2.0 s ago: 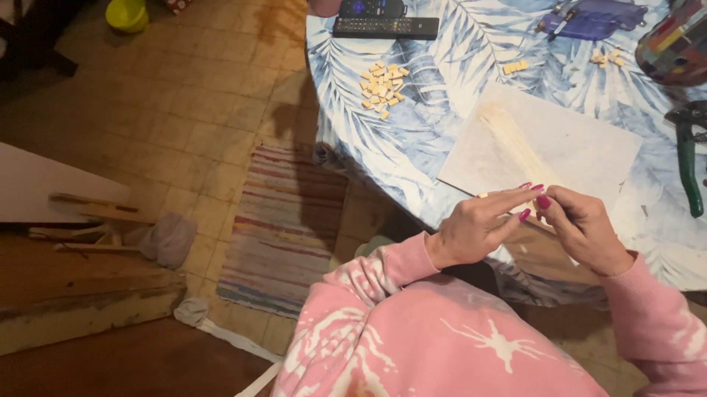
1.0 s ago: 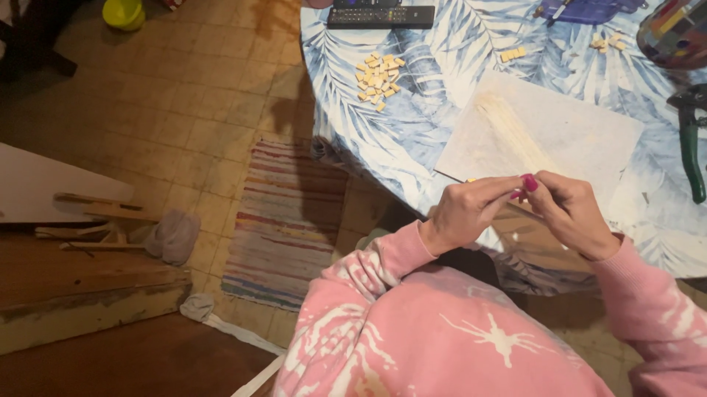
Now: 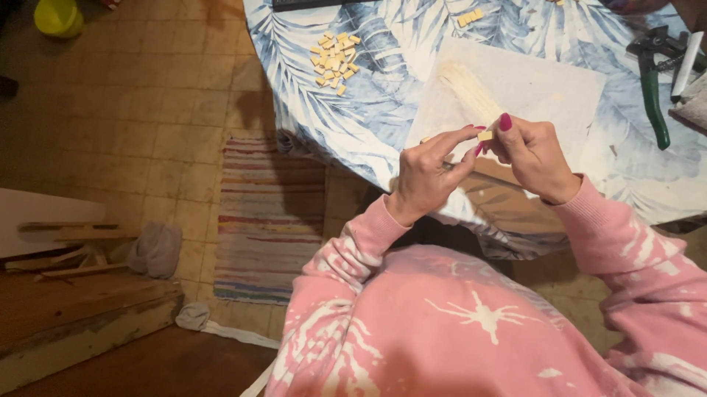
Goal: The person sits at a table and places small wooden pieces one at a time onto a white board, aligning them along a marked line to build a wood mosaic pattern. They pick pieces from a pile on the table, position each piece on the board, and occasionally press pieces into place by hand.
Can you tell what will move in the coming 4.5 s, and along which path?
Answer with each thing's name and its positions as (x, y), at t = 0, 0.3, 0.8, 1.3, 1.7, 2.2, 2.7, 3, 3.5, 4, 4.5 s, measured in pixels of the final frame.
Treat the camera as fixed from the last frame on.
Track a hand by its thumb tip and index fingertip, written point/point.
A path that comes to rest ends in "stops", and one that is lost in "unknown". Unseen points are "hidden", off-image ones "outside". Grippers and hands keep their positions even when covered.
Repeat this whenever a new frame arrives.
left hand: (473, 151)/(477, 127) (473, 153)/(478, 127) (484, 221)/(484, 164) (486, 233)/(483, 170) stops
right hand: (502, 122)/(488, 143) (487, 138)/(485, 149) (514, 168)/(526, 167) (454, 108)/(456, 107) (493, 148)/(497, 149) (514, 165)/(516, 167) (461, 114)/(468, 117) (521, 170)/(528, 171) (501, 153)/(508, 157) (450, 101)/(458, 105) (495, 144)/(501, 145)

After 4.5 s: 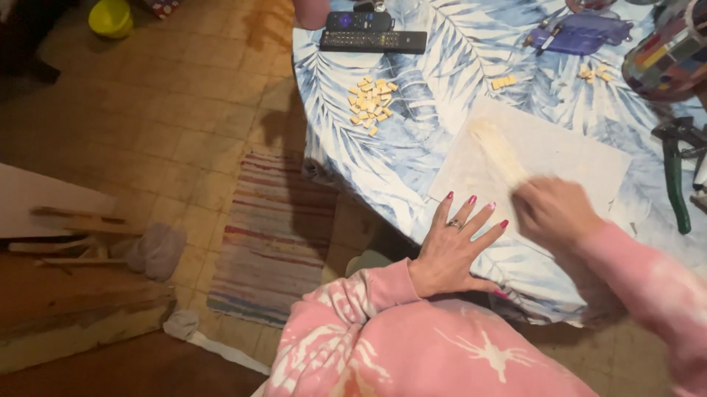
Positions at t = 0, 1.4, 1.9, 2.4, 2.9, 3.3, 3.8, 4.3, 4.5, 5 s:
left hand: (496, 291)/(503, 223) (505, 239)/(505, 193) (479, 216)/(486, 186) (480, 217)/(489, 186) (481, 213)/(488, 191) (463, 197)/(484, 188) (462, 200)/(483, 189) (472, 208)/(484, 188) (477, 214)/(485, 191) (469, 213)/(479, 190)
right hand: (517, 201)/(523, 204) (526, 215)/(525, 222) (489, 199)/(481, 209) (504, 208)/(485, 211) (490, 205)/(484, 210) (487, 199)/(474, 203) (485, 214)/(469, 205) (488, 203)/(482, 207) (491, 204)/(487, 207) (490, 207)/(491, 209)

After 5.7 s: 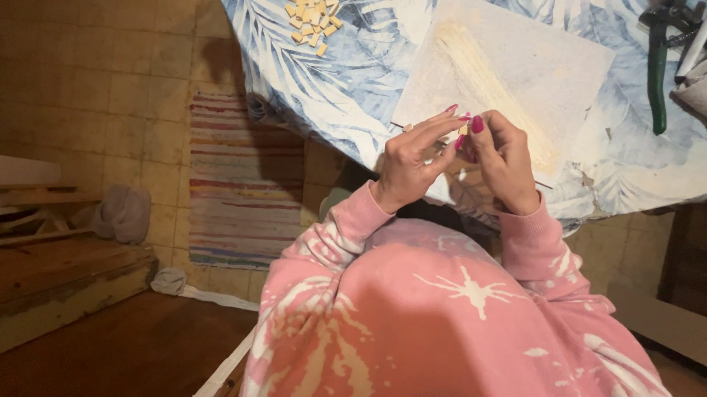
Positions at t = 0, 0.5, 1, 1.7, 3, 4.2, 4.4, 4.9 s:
left hand: (452, 141)/(461, 120) (453, 145)/(463, 121) (447, 146)/(457, 124) (479, 202)/(479, 140) (480, 208)/(478, 137) (480, 213)/(477, 138) (482, 210)/(479, 137) (481, 162)/(486, 114)
right hand: (475, 124)/(467, 137) (480, 125)/(472, 144) (475, 121)/(476, 127) (449, 56)/(461, 58) (454, 66)/(470, 69) (499, 124)/(503, 124) (449, 73)/(462, 76) (512, 132)/(513, 139)

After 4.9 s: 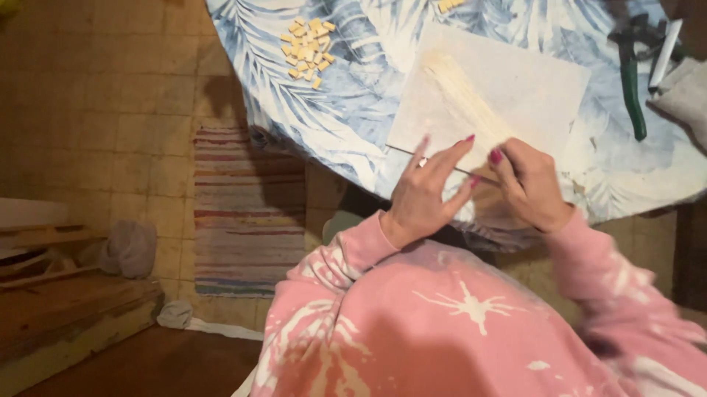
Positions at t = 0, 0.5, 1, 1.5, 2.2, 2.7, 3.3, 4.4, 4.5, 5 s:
small rectangular wooden piece: hidden (466, 150) (465, 151) (467, 150) (473, 64) (477, 15) (474, 17) outside stops
left hand: (470, 184)/(470, 140) (456, 164)/(464, 137) (455, 164)/(463, 139) (457, 164)/(465, 139) (425, 148)/(429, 118) (428, 152)/(432, 127) (429, 153)/(431, 126) (427, 156)/(433, 136) (426, 152)/(433, 134) (423, 151)/(428, 130)
right hand: (496, 155)/(498, 161) (474, 148)/(468, 151) (484, 163)/(472, 159) (475, 154)/(468, 158) (487, 17)/(493, 11) (487, 26)/(482, 9) (481, 30)/(484, 10) (367, 81)/(369, 69) (360, 78)/(358, 66) (359, 67)/(365, 58)

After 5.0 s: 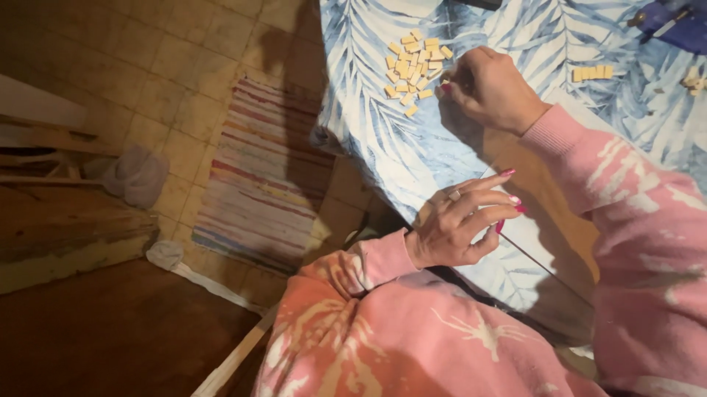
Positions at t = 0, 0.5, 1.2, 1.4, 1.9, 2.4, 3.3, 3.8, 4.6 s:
small rectangular wooden piece: (446, 82) (532, 147) (582, 207) (584, 211) (578, 215) (573, 219) (576, 222) (571, 221) hidden
left hand: (495, 221)/(516, 209) (527, 173)/(527, 129) (570, 215)/(600, 197) (566, 217)/(594, 198) (569, 232)/(595, 218) (567, 232)/(598, 215) (558, 229)/(594, 219) (557, 236)/(586, 219) (553, 237)/(578, 214)
right hand: (452, 87)/(462, 79) (552, 146)/(566, 128) (614, 192)/(605, 182) (601, 199)/(572, 194) (584, 215)/(560, 216) (605, 209)/(561, 199) (600, 220)/(568, 214) (585, 222)/(563, 213) (576, 219)/(555, 218)

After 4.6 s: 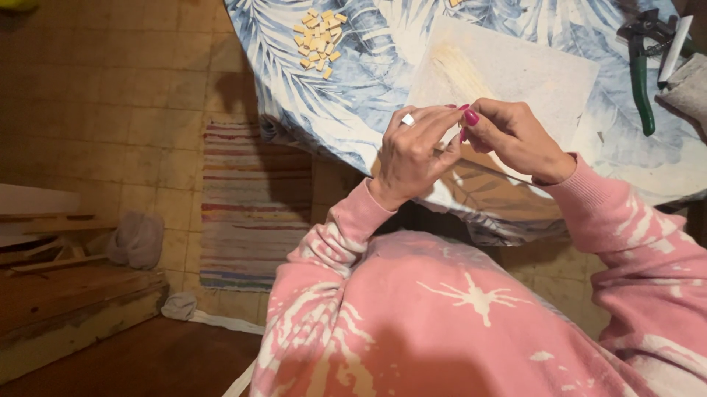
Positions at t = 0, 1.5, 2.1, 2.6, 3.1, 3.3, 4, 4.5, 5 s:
left hand: (457, 140)/(462, 110) (476, 219)/(478, 160) (472, 221)/(474, 158) (472, 227)/(477, 162) (473, 222)/(474, 156) (469, 220)/(474, 157) (468, 226)/(474, 162) (468, 187)/(461, 142) (459, 163)/(464, 135)
right hand: (469, 119)/(461, 129) (519, 168)/(521, 170) (493, 140)/(495, 141) (432, 85)/(438, 85) (473, 133)/(477, 129) (425, 89)/(427, 87) (433, 97)/(437, 96) (496, 154)/(497, 162) (477, 143)/(477, 154)

